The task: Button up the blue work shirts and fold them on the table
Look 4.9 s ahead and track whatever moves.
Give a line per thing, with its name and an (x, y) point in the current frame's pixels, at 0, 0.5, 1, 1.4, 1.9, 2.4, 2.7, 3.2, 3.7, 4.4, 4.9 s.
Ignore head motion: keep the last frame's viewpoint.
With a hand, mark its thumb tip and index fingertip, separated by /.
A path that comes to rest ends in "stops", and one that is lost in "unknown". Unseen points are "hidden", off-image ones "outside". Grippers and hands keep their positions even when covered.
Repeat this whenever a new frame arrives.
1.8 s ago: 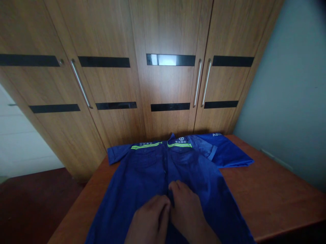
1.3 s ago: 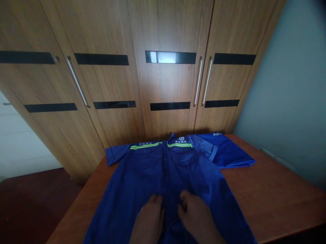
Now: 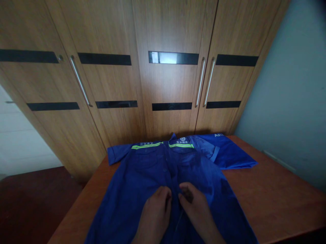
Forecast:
left hand: (167, 199)/(173, 201) (168, 202)/(174, 201) (165, 203)/(172, 203) (168, 202)/(175, 204) (168, 201)/(174, 202) (172, 194)/(170, 197) (172, 198)/(166, 202) (170, 204)/(171, 207) (163, 174)/(168, 176) (163, 173)/(165, 172) (167, 175)/(167, 173)
right hand: (181, 196)/(176, 191) (181, 200)/(174, 190) (180, 200)/(172, 190) (180, 199)/(174, 190) (178, 195)/(171, 193) (178, 200)/(171, 199) (178, 197)/(173, 200) (176, 197)/(178, 205) (171, 174)/(172, 171) (178, 169)/(177, 167) (177, 169)/(175, 170)

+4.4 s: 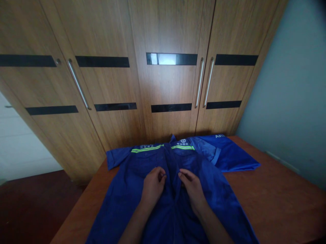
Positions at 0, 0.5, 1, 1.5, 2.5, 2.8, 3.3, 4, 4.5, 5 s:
left hand: (163, 177)/(165, 176) (167, 179)/(167, 177) (166, 175)/(166, 175) (166, 173)/(168, 173) (168, 174)/(168, 175) (168, 175)/(167, 174) (166, 176)/(166, 174) (163, 162)/(165, 163) (167, 160)/(168, 160) (167, 161)/(169, 162)
right hand: (179, 173)/(178, 170) (177, 173)/(176, 174) (175, 177)/(172, 179) (170, 174)/(168, 176) (171, 176)/(169, 175) (171, 173)/(170, 175) (172, 166)/(174, 170) (171, 162)/(169, 162) (171, 158)/(169, 159) (168, 166)/(166, 160)

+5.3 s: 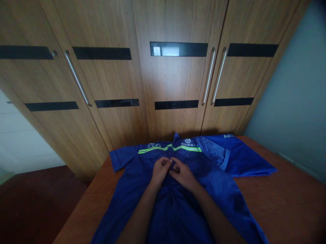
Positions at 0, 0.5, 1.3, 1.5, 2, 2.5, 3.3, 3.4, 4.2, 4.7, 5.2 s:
left hand: (173, 160)/(171, 163) (172, 165)/(170, 164) (172, 167)/(173, 165) (171, 167)/(171, 168) (170, 148)/(169, 150) (169, 148)/(169, 147) (170, 148)/(172, 147) (170, 149)/(172, 147) (170, 149)/(173, 148) (172, 146)/(172, 148) (171, 147)/(170, 148)
right hand: (171, 171)/(170, 160) (174, 165)/(174, 164) (176, 163)/(178, 168) (177, 159)/(178, 163) (174, 152)/(172, 150) (178, 147)/(177, 147) (177, 146)/(175, 146) (176, 147)/(174, 146) (173, 152)/(172, 147) (170, 155)/(170, 146) (172, 151)/(170, 148)

